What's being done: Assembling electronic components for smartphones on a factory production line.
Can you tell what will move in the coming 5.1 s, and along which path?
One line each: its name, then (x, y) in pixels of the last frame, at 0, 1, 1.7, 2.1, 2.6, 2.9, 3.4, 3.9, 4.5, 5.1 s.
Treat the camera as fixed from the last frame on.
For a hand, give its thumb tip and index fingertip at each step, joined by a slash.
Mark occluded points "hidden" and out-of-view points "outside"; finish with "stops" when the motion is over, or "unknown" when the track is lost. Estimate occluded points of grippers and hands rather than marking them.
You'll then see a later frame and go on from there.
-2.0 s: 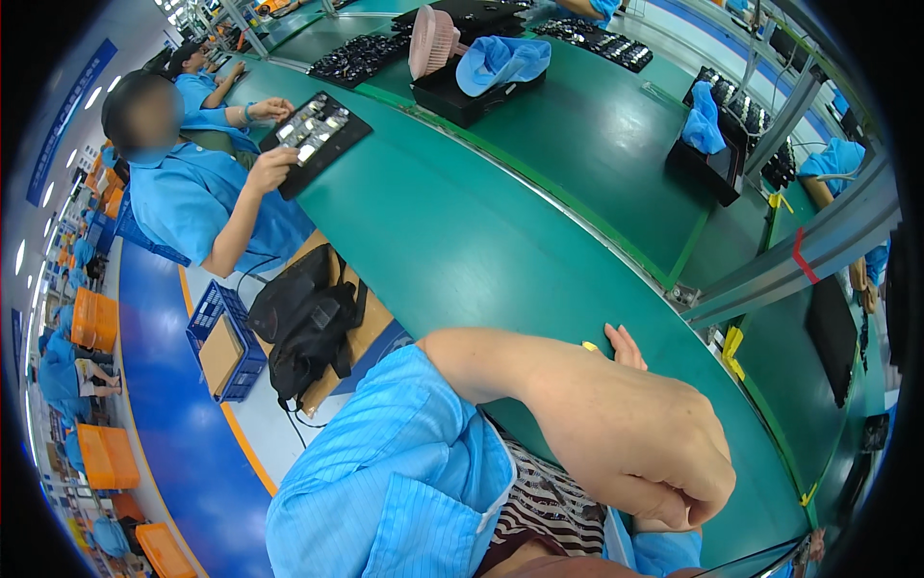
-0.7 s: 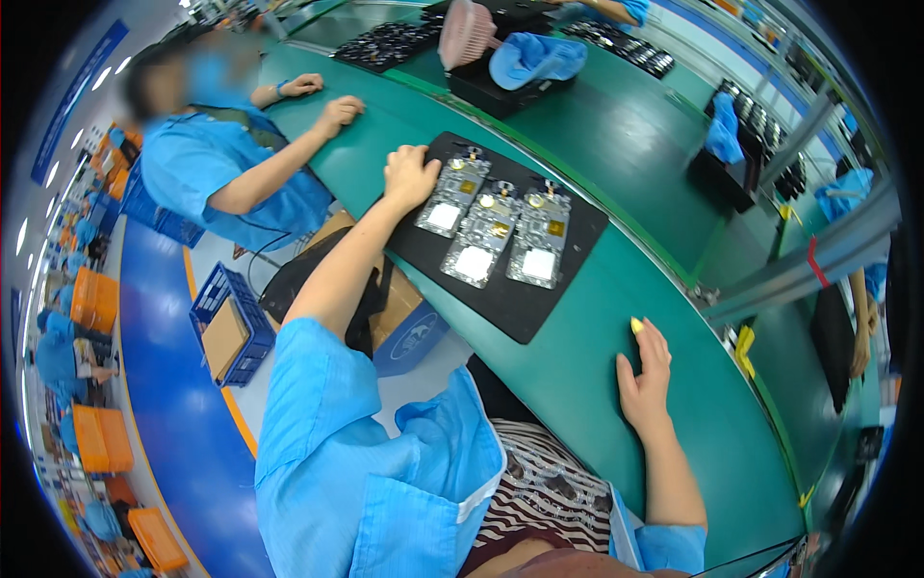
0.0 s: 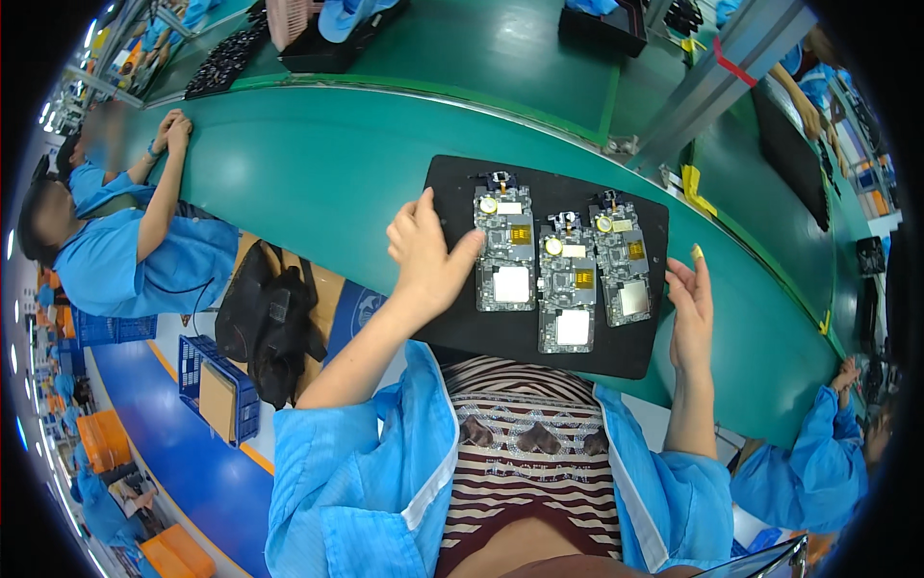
phone circuit board: (504, 246) (480, 217) (529, 306) (534, 307) (527, 306) (527, 304) (523, 304) (521, 310) (462, 250) (442, 242)
left hand: (475, 240)/(423, 194) (452, 234)/(452, 229) (490, 297)/(505, 289) (498, 304)/(509, 294) (501, 307)/(507, 289) (506, 305)/(510, 275) (503, 293)/(507, 272) (499, 288)/(497, 283) (447, 206)/(442, 204) (576, 306)/(556, 228)
right hand: (669, 282)/(688, 247) (611, 282)/(611, 241) (561, 279)/(529, 265) (568, 279)/(537, 257) (565, 287)/(538, 260) (566, 278)/(542, 252) (559, 278)/(536, 254) (551, 291)/(531, 273) (651, 232)/(665, 195) (659, 245)/(674, 214)

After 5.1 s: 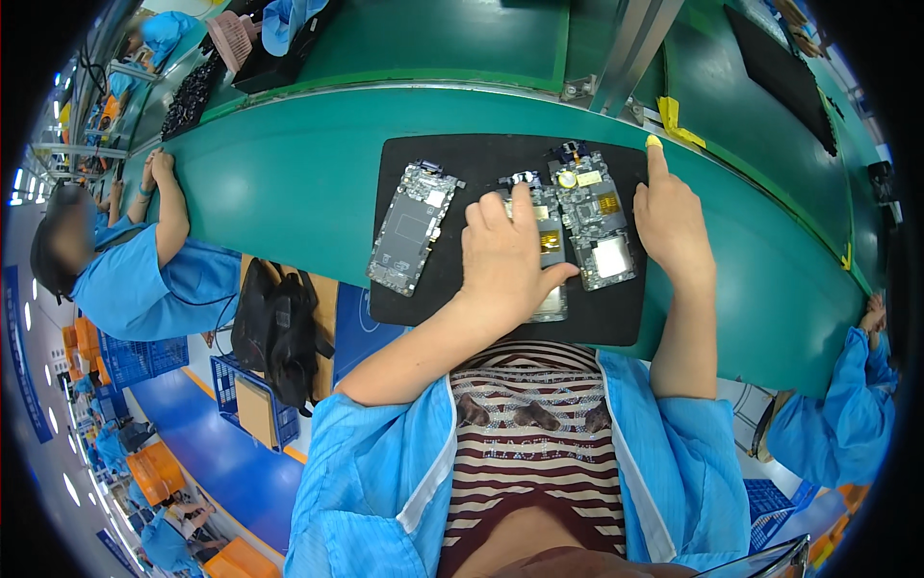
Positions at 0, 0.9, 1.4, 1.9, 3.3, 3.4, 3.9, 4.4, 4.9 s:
black tray mat: (511, 234) (505, 237) (505, 237) (505, 237) (505, 237) (502, 236) (430, 240) stops
phone circuit board: (534, 251) (500, 289) (500, 280) (505, 280) (492, 235) (396, 237) stops
phone circuit board: (592, 218) (592, 218) (592, 218) (592, 218) (592, 218) (592, 218) (492, 209) (514, 266) (516, 272)
left hand: (561, 266)/(520, 188) (475, 270)/(497, 247) (485, 272)/(494, 255) (490, 273)/(496, 256) (476, 215)/(464, 187) (482, 224)/(464, 183) (523, 230)/(479, 170) (477, 259)/(505, 225) (498, 263)/(511, 242)
right hand: (643, 186)/(656, 149) (555, 227)/(525, 216) (557, 242)/(530, 204) (555, 241)/(531, 199) (650, 196)/(660, 159) (642, 208)/(645, 167) (579, 224)/(564, 176) (569, 200)/(543, 183) (563, 210)/(536, 197)

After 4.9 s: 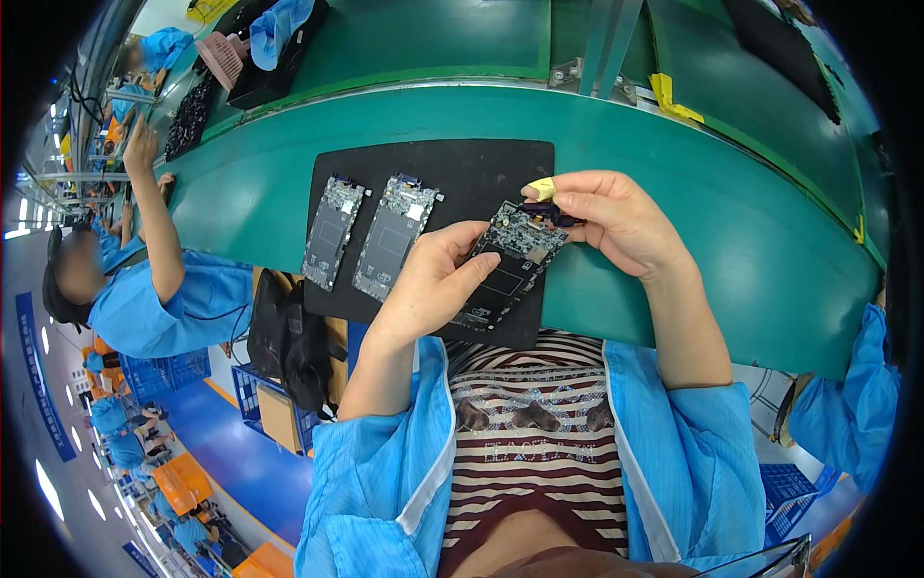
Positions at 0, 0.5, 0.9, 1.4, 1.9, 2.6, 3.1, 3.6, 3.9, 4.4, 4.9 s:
black tray mat: (432, 237) (432, 237) (432, 237) (432, 237) (432, 237) (432, 237) (432, 237) (432, 237) (435, 238) (495, 228) (702, 273)
phone circuit board: (333, 233) (333, 233) (333, 233) (333, 233) (333, 233) (333, 233) (333, 233) (333, 233) (333, 233) (391, 228) (661, 258)
phone circuit board: (394, 237) (394, 237) (394, 237) (394, 237) (394, 237) (394, 237) (394, 237) (394, 237) (394, 237) (466, 236) (712, 276)
phone circuit board: (505, 266) (505, 259) (505, 258) (505, 255) (501, 259) (497, 265) (503, 265) (483, 259) (479, 260) (556, 259) (763, 310)
left hand: (496, 257)/(508, 236) (487, 249)/(495, 226) (492, 248)/(492, 216) (495, 243)/(495, 221) (491, 242)/(493, 219) (485, 250)/(490, 233) (493, 248)/(496, 231) (461, 237)/(454, 213) (338, 226)/(316, 209) (395, 255)/(364, 236) (601, 263)/(594, 215)
right hand: (556, 199)/(529, 188) (556, 218)/(532, 175) (554, 220)/(531, 174) (547, 219)/(524, 188) (544, 227)/(520, 200) (535, 237)/(512, 213) (541, 237)/(520, 219) (567, 182)/(560, 140) (558, 207)/(559, 156) (604, 210)/(622, 162) (740, 256)/(777, 235)

